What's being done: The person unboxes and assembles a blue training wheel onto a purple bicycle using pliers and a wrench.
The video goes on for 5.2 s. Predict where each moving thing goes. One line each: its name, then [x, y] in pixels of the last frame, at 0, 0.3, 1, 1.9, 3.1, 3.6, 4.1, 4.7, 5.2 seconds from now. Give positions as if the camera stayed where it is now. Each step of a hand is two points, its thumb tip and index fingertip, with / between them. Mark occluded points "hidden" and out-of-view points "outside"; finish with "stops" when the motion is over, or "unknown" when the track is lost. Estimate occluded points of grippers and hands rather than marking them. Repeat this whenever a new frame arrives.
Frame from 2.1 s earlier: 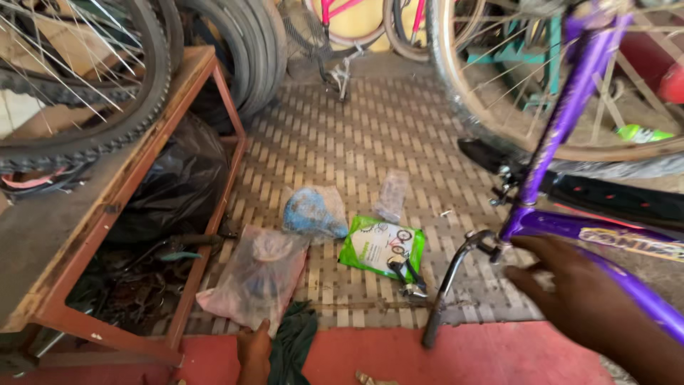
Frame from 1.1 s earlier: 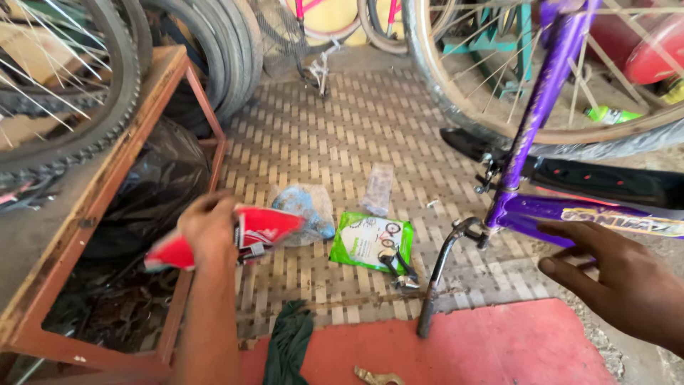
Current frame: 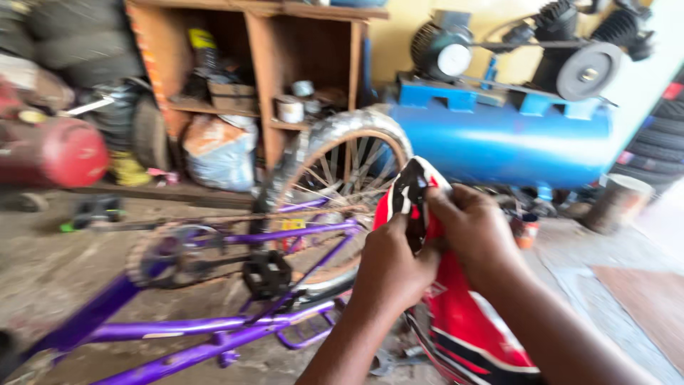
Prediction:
red printed plastic bag: [449, 289] [435, 248] [414, 249] [404, 250] outside outside outside outside [397, 329]
left hand: [436, 238]/[421, 233] [408, 218]/[410, 220] [388, 205]/[395, 213] [333, 184]/[342, 194] [507, 295]/[487, 303] [513, 324]/[492, 317] [372, 274]/[386, 280] [324, 278]/[336, 285] [279, 316]/[284, 323]
right hand: [429, 194]/[423, 203] [439, 209]/[433, 206] [409, 221]/[410, 221] [431, 259]/[438, 272] [480, 364]/[446, 352] [475, 366]/[467, 345] [469, 317]/[449, 307] [491, 302]/[455, 298] [647, 269]/[609, 233]

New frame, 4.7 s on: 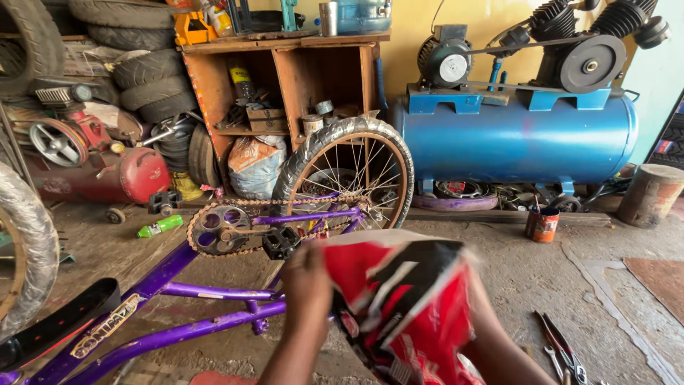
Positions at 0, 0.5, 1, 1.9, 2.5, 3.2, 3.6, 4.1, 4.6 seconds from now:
red printed plastic bag: [395, 305] [369, 286] [329, 306] [142, 84] [179, 204] stops
clear plastic bag: hidden [478, 224] [513, 250] [453, 307] [398, 309] [408, 286] [389, 279] [373, 293] [406, 292]
black metal brackets: hidden [467, 214] [494, 254] [444, 308] [374, 288] [399, 275] hidden hidden hidden
blue training wheel: hidden [438, 277] [449, 307] [469, 357] [395, 350] [405, 357] [396, 349] [369, 352] [416, 347]
left hand: [311, 248]/[324, 257] [285, 288]/[291, 295] [262, 280]/[268, 276] [267, 259]/[223, 242] [360, 261]/[358, 256] [397, 271]/[360, 255] [388, 247]/[373, 222] [350, 244]/[352, 240] [397, 256]/[395, 266]
right hand: [418, 246]/[400, 251] [531, 213]/[508, 191] [536, 217]/[516, 213] [477, 246]/[463, 262] [418, 249]/[416, 266] [425, 242]/[409, 253] [382, 287]/[375, 264] [369, 286]/[374, 276] [409, 253]/[407, 262]

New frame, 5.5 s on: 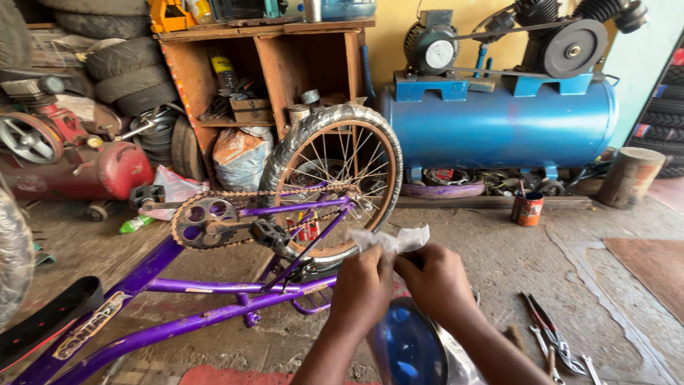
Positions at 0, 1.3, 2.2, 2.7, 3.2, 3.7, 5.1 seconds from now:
clear plastic bag: [411, 315] [411, 310] [433, 284] [423, 302] [424, 302] [430, 304] [361, 305]
blue training wheel: [409, 344] [406, 331] [432, 306] [412, 321] [411, 321] [422, 323] [382, 321]
left hand: [392, 249]/[387, 263] [380, 235]/[377, 239] [412, 249]/[388, 257] [383, 228]/[381, 237] [405, 249]/[401, 247] [407, 257]/[400, 251] [339, 237]/[339, 228]
right hand: [398, 261]/[402, 263] [396, 247]/[391, 254] [433, 234]/[429, 233] [406, 245]/[413, 248] [412, 244]/[409, 249] [412, 246]/[411, 246] [372, 300]/[388, 284]

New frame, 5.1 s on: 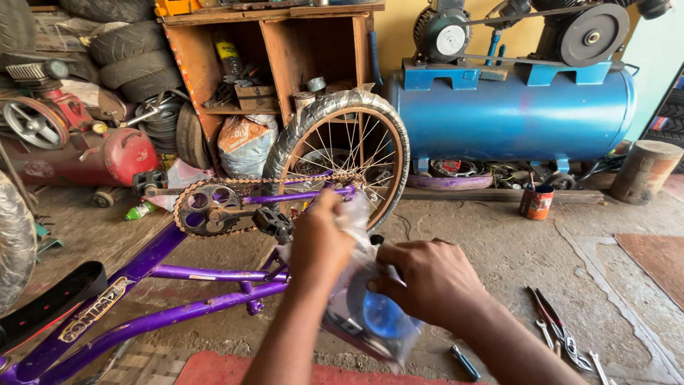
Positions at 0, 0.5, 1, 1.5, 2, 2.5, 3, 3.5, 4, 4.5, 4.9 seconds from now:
clear plastic bag: [363, 294] [361, 298] [377, 294] [369, 306] [408, 299] [403, 293] [394, 286] [374, 278] [296, 312] [299, 306] [287, 319]
black metal brackets: [347, 321] [329, 305] [342, 307] [355, 308] [381, 301] [391, 261] [382, 256] [368, 270] [400, 257] [400, 375] [371, 377]
blue training wheel: [385, 310] [408, 317] [382, 320] [395, 336] [428, 328] [423, 329] [421, 324] [392, 331] [265, 353] [281, 342] [242, 363]
blue training wheel: hidden [396, 307] hidden hidden hidden hidden hidden hidden hidden hidden [268, 344]
left hand: [342, 225]/[341, 216] [277, 243]/[274, 236] [360, 220]/[366, 217] [334, 225]/[343, 214] [387, 259]/[385, 260] [374, 225]/[389, 255] [354, 221]/[366, 238] [314, 228]/[321, 244] [286, 270]/[281, 277] [254, 279]/[246, 286] [264, 272]/[262, 276]
right hand: [375, 289]/[392, 273] [423, 308]/[424, 293] [392, 316]/[386, 291] [378, 305]/[376, 301] [394, 255]/[381, 246] [401, 269]/[395, 212] [394, 273]/[391, 227] [392, 245]/[393, 244] [452, 216]/[452, 224] [383, 352]/[390, 353] [349, 295]/[352, 288]

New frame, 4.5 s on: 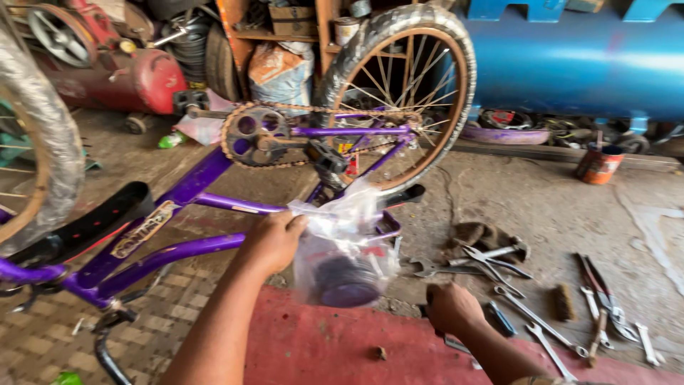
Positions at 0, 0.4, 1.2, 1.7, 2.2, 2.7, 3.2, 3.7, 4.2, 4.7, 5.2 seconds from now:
clear plastic bag: [344, 248] [335, 260] [424, 240] [404, 297] [413, 331] [406, 320] [393, 265] [450, 134] [432, 128] [464, 166] [518, 194]
black metal brackets: [447, 329] [466, 312] stops
blue training wheel: [346, 284] [319, 300] [400, 290] [439, 190] [421, 259] [475, 320] stops
blue training wheel: hidden [322, 281] [383, 223] [429, 178] [421, 252] hidden hidden hidden hidden hidden hidden
small silver metal clamp plates: hidden hidden hidden hidden [390, 351] [390, 351] [380, 314] [397, 228] [425, 189] [452, 200] [450, 204]
left hand: [306, 214]/[296, 220] [322, 208]/[317, 212] [429, 155]/[436, 143] [356, 192]/[365, 200] [411, 204]/[370, 169] [383, 240]/[360, 219] [382, 244]/[355, 219] [432, 208]/[415, 196] [369, 145]/[395, 151] [374, 138]/[415, 142] [383, 142]/[409, 165]
right hand: [425, 304]/[432, 306] [403, 244]/[405, 237] [421, 284]/[406, 249] [462, 177]/[458, 161] [435, 238]/[438, 235] [429, 337]/[430, 305] [400, 246]/[397, 248] [639, 23]/outside [606, 90]/[578, 85] [494, 171]/[474, 161] [488, 191]/[473, 159]

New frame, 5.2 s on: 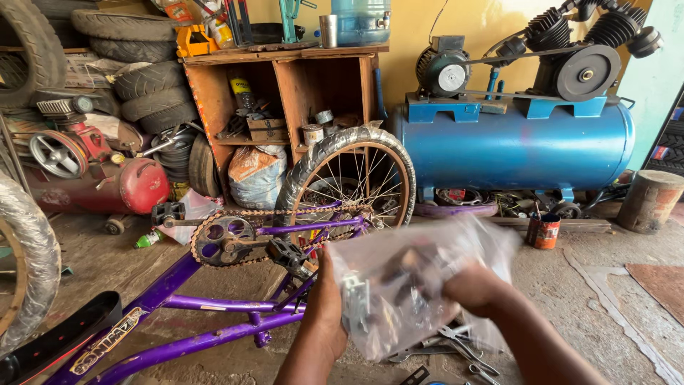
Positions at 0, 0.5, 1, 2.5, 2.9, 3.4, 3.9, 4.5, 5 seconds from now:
clear plastic bag: [417, 283] [391, 317] [389, 343] [225, 134] [229, 175] hidden hidden hidden hidden
small silver metal clamp plates: [358, 299] hidden hidden hidden hidden outside outside stops
left hand: [319, 247]/[349, 261] [364, 274]/[355, 261] [361, 314]/[356, 296] [232, 151]/[226, 151] [367, 299]/[357, 280] [366, 343]/[354, 323] [380, 352]/[368, 326] [386, 352]/[374, 332] [387, 361]/[374, 337]
right hand: [408, 279]/[396, 252] [394, 279]/[373, 274] [375, 315]/[356, 317] [411, 287]/[404, 299] [411, 353]/[409, 358] outside outside outside outside

